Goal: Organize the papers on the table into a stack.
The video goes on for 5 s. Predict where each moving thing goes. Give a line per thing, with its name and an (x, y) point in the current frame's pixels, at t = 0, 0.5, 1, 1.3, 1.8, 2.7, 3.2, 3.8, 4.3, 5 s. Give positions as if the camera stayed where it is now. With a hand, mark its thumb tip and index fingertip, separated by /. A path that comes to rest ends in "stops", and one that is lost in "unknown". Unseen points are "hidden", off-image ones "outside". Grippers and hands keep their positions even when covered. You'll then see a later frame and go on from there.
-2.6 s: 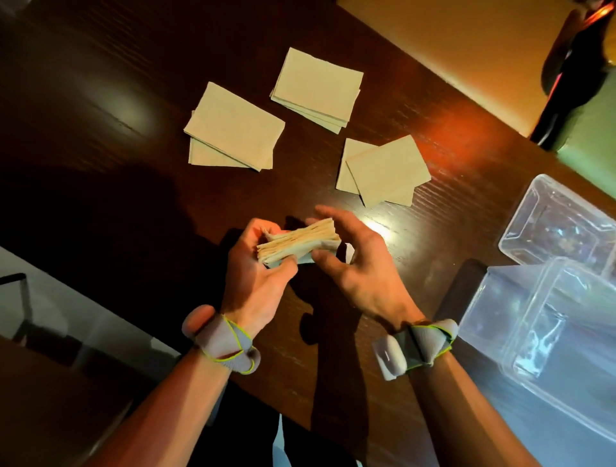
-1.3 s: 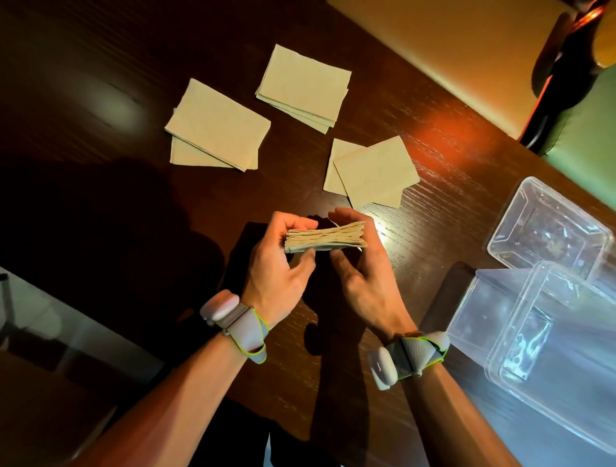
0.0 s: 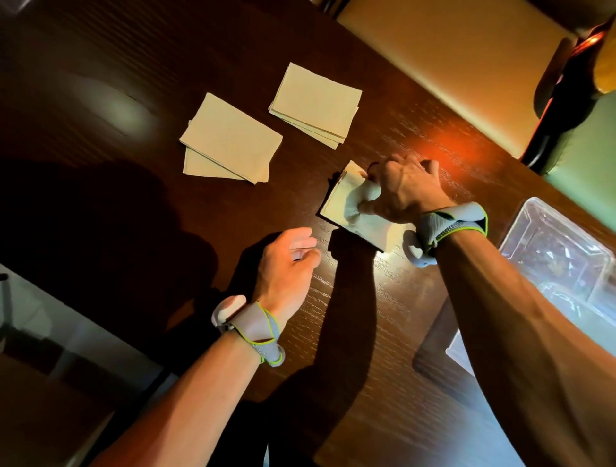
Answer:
thick stack of tan paper napkins: (361, 205) (316, 265) (300, 279) (289, 285) (279, 287) (293, 285) (283, 283) (275, 273) (293, 272) (295, 276)
left hand: (311, 250)/(309, 229) (296, 249)/(280, 227) (298, 258)/(298, 239) (276, 256)/(293, 236) (261, 262)/(285, 243) (261, 268)/(273, 256) (256, 259)/(286, 253) (269, 267)/(267, 244) (286, 280)/(291, 264) (294, 263)/(298, 257)
right hand: (354, 203)/(374, 190) (310, 266)/(329, 262) (314, 263)/(316, 274) (308, 286)/(304, 267) (300, 292)/(297, 263) (327, 268)/(339, 273) (299, 277)/(308, 277) (301, 285)/(320, 269) (303, 288)/(299, 240) (305, 287)/(301, 245)

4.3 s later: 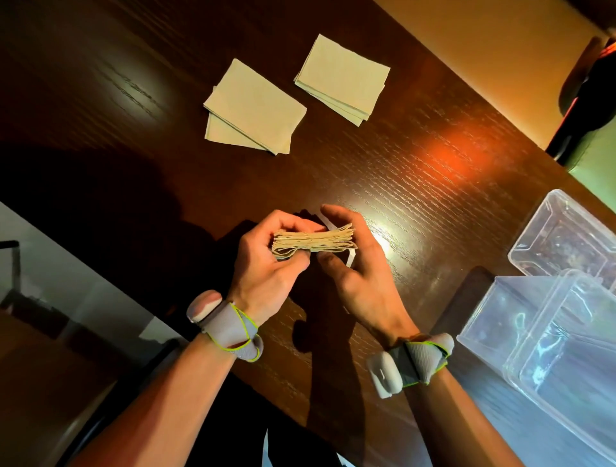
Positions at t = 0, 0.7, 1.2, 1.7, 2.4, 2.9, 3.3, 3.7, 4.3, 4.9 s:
thick stack of tan paper napkins: (314, 242) (318, 243) (316, 246) (314, 247) (280, 198) (248, 89) (250, 100) (247, 107) (244, 126) (283, 172)
small pile of tan paper napkins: (253, 108) (253, 108) (253, 108) (253, 108) (253, 108) (253, 108) (253, 108) (237, 124) (238, 136) (271, 177)
left hand: (306, 249)/(314, 232) (320, 228)/(323, 223) (312, 266)/(306, 224) (306, 261)/(301, 235) (283, 211)/(276, 192) (247, 127)/(246, 124) (251, 129)/(254, 123) (227, 133)/(230, 133) (229, 147)/(231, 144) (249, 182)/(249, 178)
right hand: (323, 259)/(322, 211) (326, 257)/(326, 213) (328, 256)/(329, 218) (330, 259)/(331, 224) (309, 195)/(302, 176) (275, 73)/(267, 68) (257, 66)/(273, 79) (227, 102)/(249, 80) (233, 128)/(241, 93) (272, 170)/(290, 150)

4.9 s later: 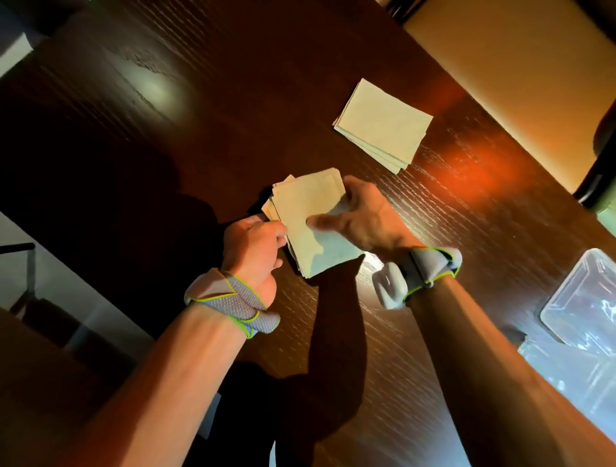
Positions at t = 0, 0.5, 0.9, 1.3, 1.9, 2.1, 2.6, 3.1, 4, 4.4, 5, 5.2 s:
thick stack of tan paper napkins: (316, 221) (362, 288) (370, 311) (376, 350) (378, 326) (381, 326) (390, 316) (378, 322) stops
small pile of tan paper napkins: (302, 223) (340, 271) hidden hidden hidden hidden hidden hidden hidden hidden hidden hidden
left hand: (280, 229)/(281, 227) (314, 252)/(326, 249) (329, 281)/(355, 268) (346, 280)/(371, 288) (342, 290)/(365, 280) (344, 293)/(364, 284) (371, 324)/(384, 298) (365, 337)/(374, 304) (388, 318)/(383, 298) (359, 345)/(378, 309) (374, 343)/(387, 303) (375, 340)/(385, 306)
right hand: (306, 221)/(324, 197) (364, 288)/(364, 266) (374, 315)/(369, 287) (384, 365)/(383, 339) (383, 332)/(382, 297) (384, 333)/(385, 300) (383, 326)/(417, 286) (371, 336)/(383, 293) (366, 333)/(397, 280) (380, 335)/(398, 291) (378, 345)/(390, 279) (379, 343)/(394, 276)

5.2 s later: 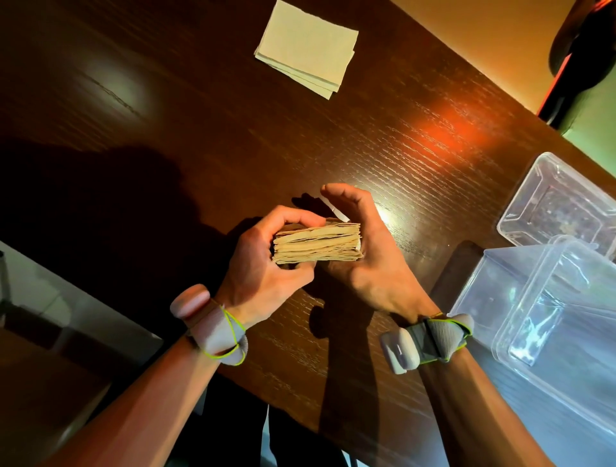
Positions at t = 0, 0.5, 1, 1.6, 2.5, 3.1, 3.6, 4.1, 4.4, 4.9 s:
thick stack of tan paper napkins: (317, 243) (313, 242) (287, 220) (272, 201) (271, 204) (281, 225) (297, 243) (302, 233) stops
small pile of tan paper napkins: (306, 48) (306, 48) (306, 48) (306, 48) (309, 91) (355, 173) (303, 238) hidden hidden hidden
left hand: (315, 260)/(317, 220) (309, 256)/(308, 224) (290, 218)/(279, 192) (265, 202)/(256, 181) (267, 202)/(260, 183) (276, 226)/(271, 206) (251, 198)/(288, 205) (277, 215)/(285, 208) (271, 214)/(285, 205) (272, 217)/(289, 212)
right hand: (322, 265)/(328, 194) (310, 258)/(313, 215) (304, 219)/(303, 204) (322, 127)/(335, 113) (298, 102)/(325, 74) (363, 172)/(367, 166) (315, 237)/(315, 225) (318, 226)/(329, 201) (322, 224)/(337, 209) (331, 221)/(335, 232)

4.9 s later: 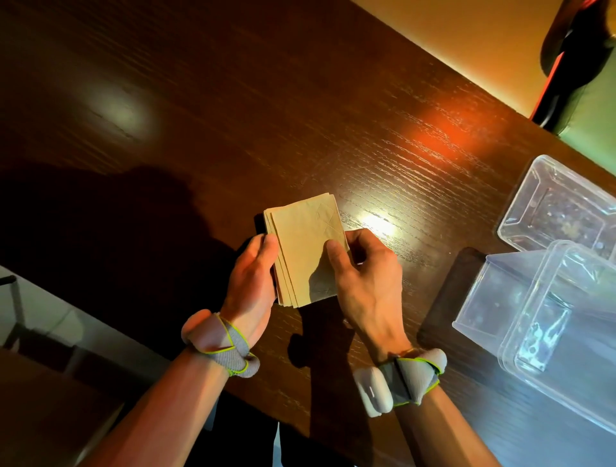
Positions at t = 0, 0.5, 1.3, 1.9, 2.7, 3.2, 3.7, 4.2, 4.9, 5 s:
thick stack of tan paper napkins: (306, 250) (304, 253) (304, 253) (301, 253) (314, 259) (313, 249) (300, 234) (305, 248) (312, 253) (313, 254)
left hand: (271, 235)/(289, 229) (269, 235)/(288, 230) (272, 234)/(290, 228) (292, 238)/(296, 226) (308, 273)/(307, 232) (307, 271)/(304, 221) (295, 255)/(298, 207) (297, 262)/(288, 219) (295, 269)/(293, 231) (296, 269)/(294, 231)
right hand: (329, 238)/(333, 248) (327, 244)/(325, 251) (327, 240)/(347, 217) (319, 248)/(333, 207) (323, 278)/(325, 223) (327, 279)/(335, 203) (325, 264)/(337, 240) (337, 259)/(333, 237) (335, 281)/(331, 210) (336, 282)/(330, 211)

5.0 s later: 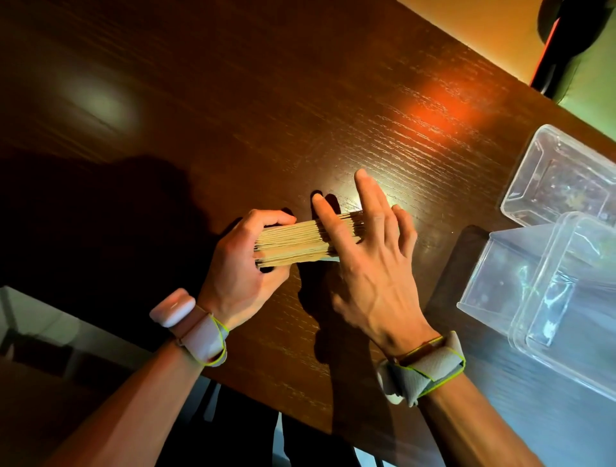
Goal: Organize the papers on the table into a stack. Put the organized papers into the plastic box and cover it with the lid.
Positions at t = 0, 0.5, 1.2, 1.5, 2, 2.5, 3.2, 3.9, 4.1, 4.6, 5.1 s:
thick stack of tan paper napkins: (310, 241) (308, 244) (308, 243) (311, 244) (306, 245) (377, 254) outside outside outside (581, 289) (574, 289)
left hand: (293, 257)/(289, 217) (292, 263)/(292, 212) (282, 265)/(289, 216) (282, 272)/(278, 226) (286, 267)/(288, 222) (341, 279)/(345, 183) outside (591, 287)/outside (589, 286)/(613, 282) (578, 294)/(562, 306) (572, 292)/(587, 308)
right hand: (336, 269)/(326, 193) (320, 266)/(323, 193) (317, 274)/(311, 188) (321, 266)/(379, 181) (323, 256)/(330, 211) (411, 263)/(410, 228) outside outside outside (594, 329)/(564, 301) (571, 313)/(551, 300)

